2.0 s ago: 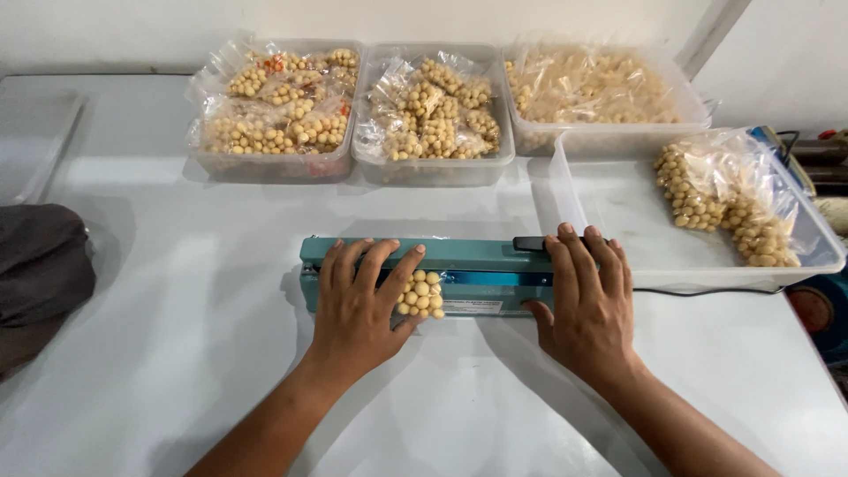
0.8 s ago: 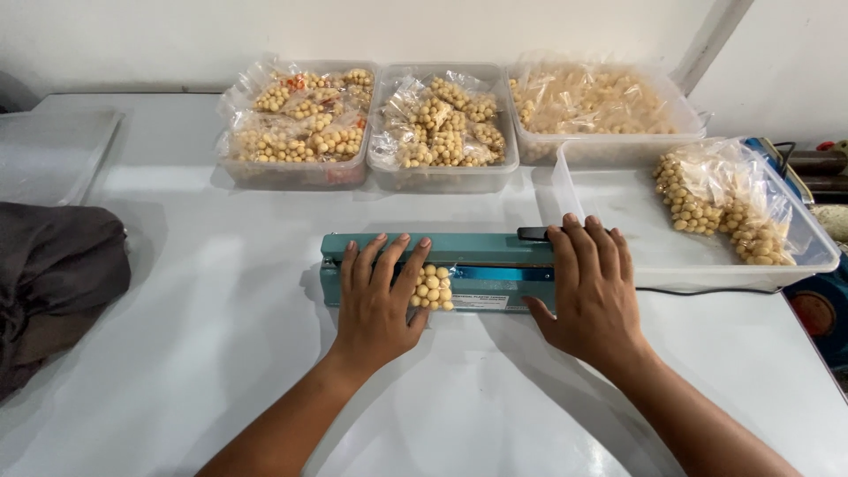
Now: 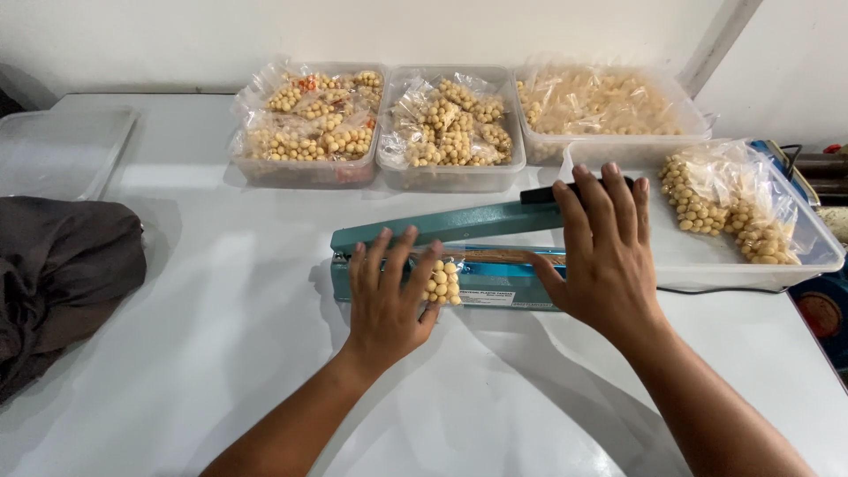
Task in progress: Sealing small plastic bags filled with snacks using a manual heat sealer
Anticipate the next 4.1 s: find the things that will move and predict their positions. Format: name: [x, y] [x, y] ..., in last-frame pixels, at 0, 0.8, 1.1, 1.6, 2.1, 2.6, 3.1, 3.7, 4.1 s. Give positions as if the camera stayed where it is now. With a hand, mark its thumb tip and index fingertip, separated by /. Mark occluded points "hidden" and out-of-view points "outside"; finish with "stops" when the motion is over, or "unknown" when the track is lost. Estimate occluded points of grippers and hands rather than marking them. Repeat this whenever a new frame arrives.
small clear bag of round snacks: [440, 278] [438, 269] [431, 263] [425, 263] [422, 261] [437, 282] [450, 282] stops
left hand: [433, 298]/[440, 245] [449, 284]/[448, 285] [439, 274]/[436, 278] [435, 280]/[432, 286] [437, 279]/[434, 290] [428, 304]/[400, 295] [439, 290]/[436, 278] [431, 287]/[432, 278] [438, 294]/[438, 282]
right hand: [524, 248]/[558, 183] [456, 288]/[452, 289] [445, 261]/[445, 269] [438, 266]/[441, 268] [427, 254]/[435, 258] [442, 293]/[449, 276] [469, 290]/[472, 273] [466, 292]/[469, 272] [459, 298]/[461, 278]

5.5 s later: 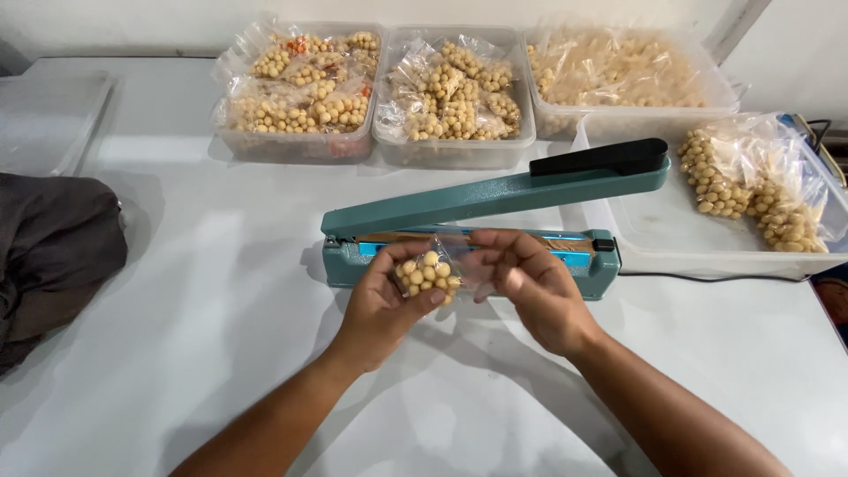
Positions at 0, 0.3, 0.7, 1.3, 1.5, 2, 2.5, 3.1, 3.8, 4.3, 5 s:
small clear bag of round snacks: [431, 272] [438, 278] [446, 298] [445, 295] [447, 293] [450, 295] [443, 287] [445, 295] [457, 298] [430, 118] hidden
left hand: [438, 296]/[425, 245] [447, 308]/[430, 260] [463, 325]/[451, 279] [461, 322]/[445, 277] [461, 317]/[447, 277] [442, 288]/[443, 276] [423, 266]/[432, 269] [434, 280]/[437, 282] [455, 303]/[454, 290] [415, 113]/[402, 134] [549, 332]/[545, 310]
right hand: [506, 275]/[477, 235] [482, 273]/[477, 266] [478, 281]/[469, 258] [470, 286]/[471, 271] [469, 281]/[468, 276] [462, 304]/[460, 291] [476, 288]/[477, 263] [457, 299]/[461, 279] [481, 281]/[480, 290] [557, 292]/[542, 281] [640, 271]/[638, 274]

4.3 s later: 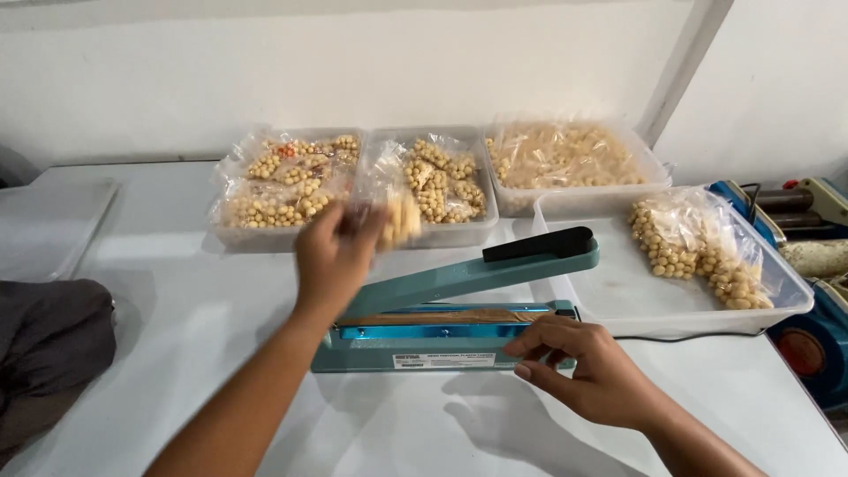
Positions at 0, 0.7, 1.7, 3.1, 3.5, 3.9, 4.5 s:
left hand: [382, 215]/[373, 231] [516, 404]/[511, 383] [511, 424]/[514, 379] [478, 397]/[456, 348] [463, 379]/[444, 341] [461, 378]/[449, 335] [447, 346]/[450, 339]
right hand: [519, 365]/[506, 354] [599, 337]/[598, 340] [692, 250]/[692, 255] [487, 349]/[486, 343] [465, 392]/[466, 346] [471, 385]/[468, 357] [486, 341]/[488, 341]

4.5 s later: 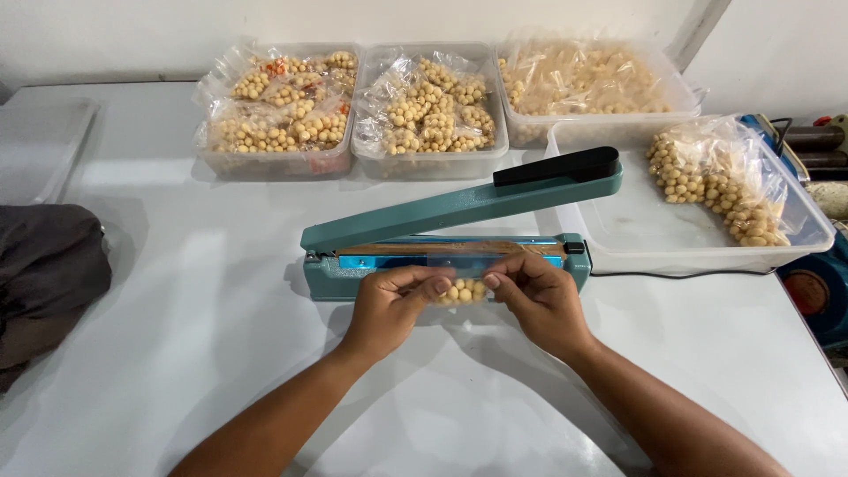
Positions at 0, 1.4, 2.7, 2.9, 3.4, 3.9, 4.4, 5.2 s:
small clear bag of round snacks: [460, 284] [463, 278] [458, 281] [454, 283] [457, 283] [450, 276] [419, 272] [404, 270]
left hand: [448, 278]/[451, 272] [437, 277]/[440, 282] [461, 310]/[448, 286] [460, 306]/[449, 295] [454, 289]/[445, 293] [460, 299]/[454, 304] [431, 295]/[421, 298] [408, 291]/[409, 290]
right hand: [489, 274]/[491, 274] [492, 275]/[487, 278] [492, 286]/[488, 274] [473, 304]/[473, 292] [473, 291]/[474, 289] [469, 285]/[475, 274] [456, 305]/[463, 277] [505, 291]/[533, 167]

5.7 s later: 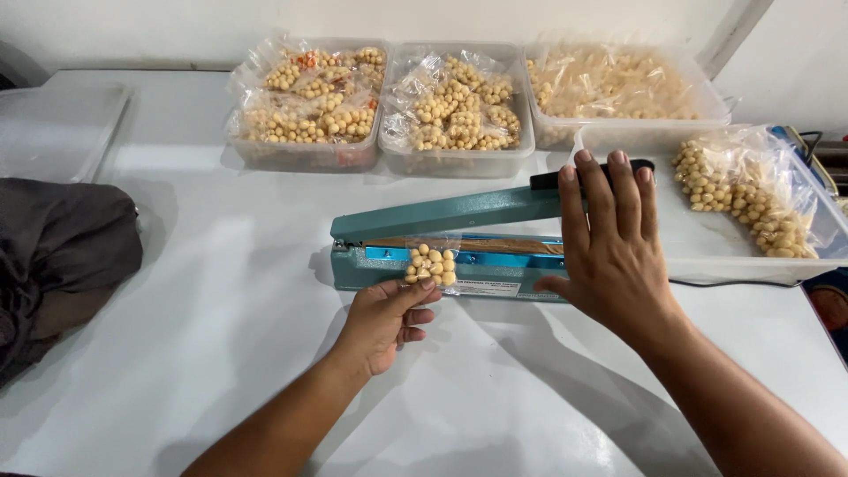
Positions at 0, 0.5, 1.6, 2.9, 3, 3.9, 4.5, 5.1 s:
teal heat sealer with black-handled lever: [490, 209] [489, 217] [483, 231] [482, 233] stops
left hand: [431, 279]/[434, 282] [431, 279]/[434, 282] [434, 278]/[435, 282] [439, 278]/[433, 291] [439, 278]/[432, 290] [394, 283]/[423, 217] [429, 286]/[430, 222] [430, 274]/[433, 224]
right hand: [539, 289]/[566, 171] [540, 291]/[563, 187] [533, 291]/[563, 204] [528, 278]/[559, 205] [528, 279]/[560, 208] [521, 288]/[559, 212] [520, 291]/[560, 215] [527, 285]/[562, 216]

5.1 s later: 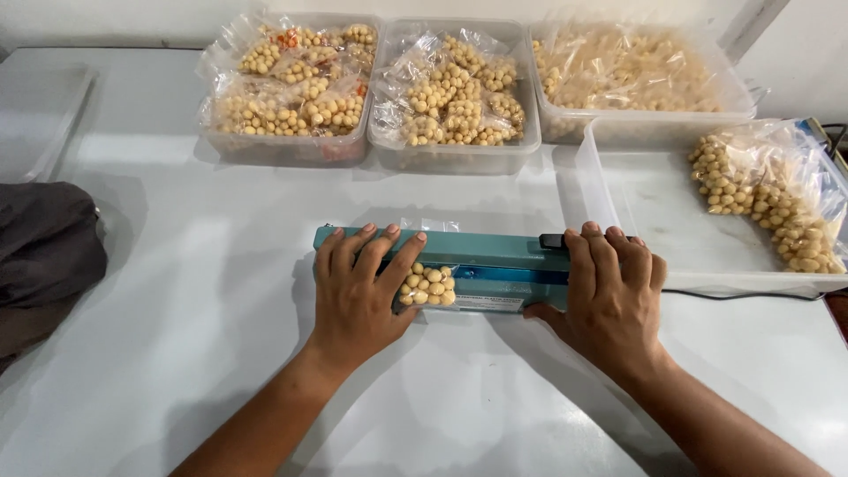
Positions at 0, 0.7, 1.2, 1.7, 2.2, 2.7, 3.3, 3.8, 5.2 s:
teal heat sealer with black-handled lever: [480, 252] [480, 253] [479, 252] [478, 253] [477, 251] [478, 248] [479, 241] [482, 219] [497, 214]
left hand: [422, 290]/[424, 237] [416, 294]/[429, 239] [409, 295]/[432, 239] [408, 296]/[432, 240] [410, 295]/[431, 239] [436, 303]/[415, 294] [429, 290]/[420, 295] [439, 296]/[424, 297] [440, 302]/[432, 304]
right hand: [528, 300]/[571, 229] [533, 286]/[567, 230] [530, 297]/[570, 232] [534, 299]/[570, 233] [532, 300]/[570, 233] [525, 305]/[577, 233] [511, 300]/[580, 224] [513, 259]/[579, 179] [442, 264]/[437, 283]

